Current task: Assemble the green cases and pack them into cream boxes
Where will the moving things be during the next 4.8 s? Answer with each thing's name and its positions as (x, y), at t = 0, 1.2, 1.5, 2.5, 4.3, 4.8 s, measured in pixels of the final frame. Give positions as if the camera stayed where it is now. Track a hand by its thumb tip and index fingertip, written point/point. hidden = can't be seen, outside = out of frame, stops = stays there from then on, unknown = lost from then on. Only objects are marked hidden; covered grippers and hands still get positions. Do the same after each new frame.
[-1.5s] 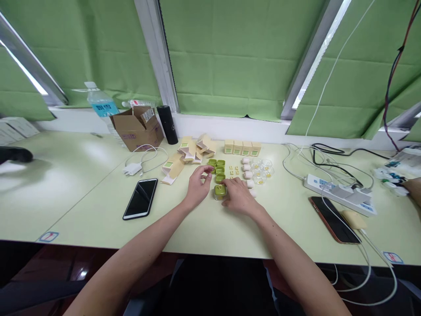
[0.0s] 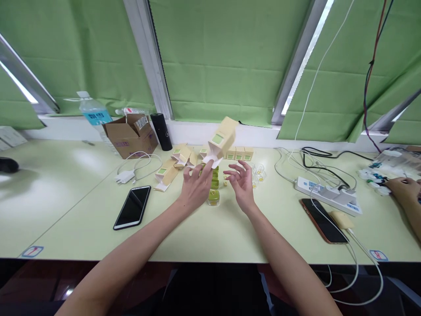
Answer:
cream cardboard box: (222, 140) (223, 167) (215, 167) stops
left hand: (204, 180)/(215, 170) (216, 180)/(211, 169) (210, 176)/(213, 171) (211, 183)/(212, 171) unknown
right hand: (230, 175)/(237, 163) (222, 179)/(229, 170) (222, 181)/(224, 172) (218, 184)/(217, 175) stops

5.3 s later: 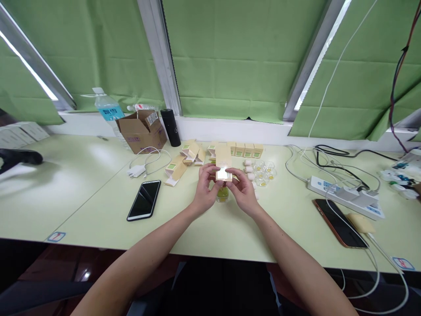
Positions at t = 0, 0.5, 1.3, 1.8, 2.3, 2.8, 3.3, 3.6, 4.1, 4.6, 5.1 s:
cream cardboard box: (224, 163) (223, 163) (209, 164) (210, 167) (224, 192) stops
green case with clear lid: (223, 194) (223, 194) (223, 194) (223, 189) (244, 170) (240, 174) (228, 183) (230, 182) (227, 185) (226, 187) (225, 189)
left hand: (222, 179)/(219, 170) (222, 180)/(218, 173) (208, 167)/(199, 157) (208, 168)/(205, 154) (222, 190)/(229, 182) (224, 185)/(222, 179) (229, 194)/(232, 185) (224, 190)/(229, 177) (225, 192)/(228, 173) stops
right hand: (227, 181)/(226, 172) (227, 180)/(226, 173) (226, 188)/(221, 176) (224, 196)/(221, 183) (244, 173)/(248, 164) (241, 180)/(248, 170) (228, 190)/(232, 180) (228, 188)/(229, 180) (230, 188)/(230, 187) (232, 182)/(228, 185) (229, 185)/(224, 189)

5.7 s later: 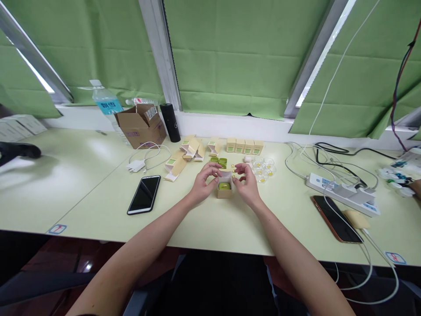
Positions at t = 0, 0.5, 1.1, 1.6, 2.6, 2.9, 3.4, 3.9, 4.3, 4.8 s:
cream cardboard box: (225, 186) (225, 187) (224, 189) (224, 190) (224, 188) (224, 188) (224, 194) stops
left hand: (221, 178)/(220, 178) (223, 182)/(222, 173) (220, 184)/(222, 182) (220, 187)/(220, 190) (220, 187)/(217, 193) (218, 181)/(219, 187) (216, 176)/(218, 178) (215, 176)/(218, 178) (212, 173)/(214, 174) (225, 200)/(229, 188)
right hand: (234, 179)/(236, 168) (228, 182)/(230, 173) (230, 184)/(230, 183) (230, 188)/(230, 189) (230, 184)/(231, 195) (232, 183)/(232, 193) (238, 171)/(237, 181) (232, 178)/(235, 192) (227, 185)/(232, 187) (242, 174)/(243, 180)

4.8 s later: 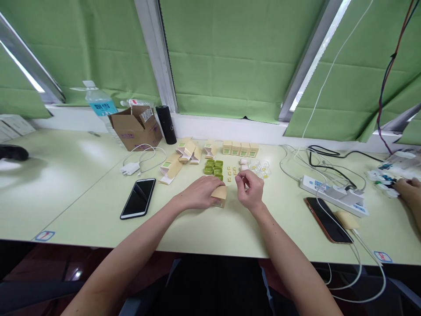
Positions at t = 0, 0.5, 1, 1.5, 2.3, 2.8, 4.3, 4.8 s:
cream cardboard box: (219, 196) (215, 144) (211, 144) (217, 147) stops
left hand: (221, 203)/(224, 191) (215, 146)/(215, 140) (211, 149)/(213, 143) (219, 151)/(218, 147) (207, 178)/(210, 176) (212, 184)/(217, 179) (214, 176)/(214, 164) (213, 178)/(214, 166)
right hand: (237, 177)/(238, 183) (244, 176)/(240, 179) (241, 178)/(238, 178) (231, 183)/(229, 184) (210, 210)/(214, 212) (212, 207)/(214, 211) (234, 183)/(230, 184) (235, 171)/(234, 173)

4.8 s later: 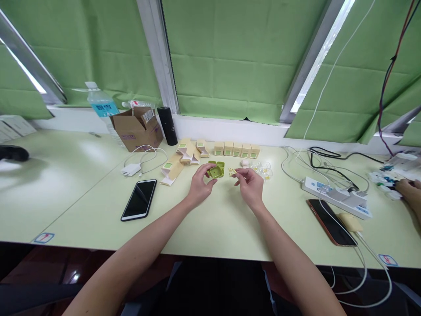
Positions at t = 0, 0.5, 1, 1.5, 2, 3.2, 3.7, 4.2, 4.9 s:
green case base: (215, 172) (223, 181) (220, 174) (223, 181) (224, 183) (222, 179) (222, 179) (228, 176) (225, 178)
small yellow insert: (233, 174) (232, 179) (232, 175) (226, 180) (225, 182) (222, 179) (222, 180) hidden hidden
left hand: (215, 179)/(217, 167) (224, 187)/(225, 175) (217, 178)/(220, 167) (219, 182)/(224, 169) (221, 183)/(225, 171) (217, 179)/(221, 170) (217, 179)/(222, 171) (221, 174)/(221, 171) (224, 174)/(218, 181)
right hand: (238, 173)/(237, 174) (236, 173)/(235, 175) (234, 174)/(234, 173) (230, 181)/(225, 181) (229, 182)/(223, 184) (233, 181)/(224, 179) (224, 185)/(221, 181) (227, 182)/(232, 168) (223, 184)/(228, 172)

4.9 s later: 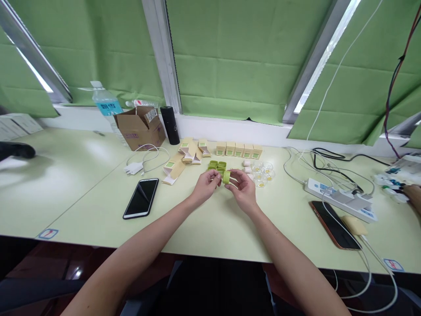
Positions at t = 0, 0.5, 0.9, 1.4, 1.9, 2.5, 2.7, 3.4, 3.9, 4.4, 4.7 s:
green case base: (226, 177) (227, 177) (224, 178) (225, 177) (225, 177) (225, 177) (225, 177) (219, 171) stops
pale pink rounded piece: (247, 163) (247, 163) (247, 163) (247, 163) (247, 163) (247, 163) (247, 163) (247, 163) (247, 161) (243, 154) (234, 171)
left hand: (225, 174)/(220, 180) (224, 185)/(222, 166) (225, 184)/(226, 170) (226, 184)/(226, 171) (227, 184)/(226, 170) (226, 183)/(226, 170) (227, 184)/(226, 170) (222, 178)/(214, 166) (222, 178)/(215, 167) (222, 177)/(216, 164) (223, 179)/(219, 165)
right hand: (225, 184)/(230, 172) (228, 182)/(229, 172) (229, 184)/(223, 178) (230, 184)/(223, 178) (230, 184)/(224, 180) (230, 184)/(222, 180) (230, 184)/(225, 179) (254, 164)/(250, 163) (249, 164)/(246, 162) (239, 155)/(242, 152) (232, 172)/(232, 167)

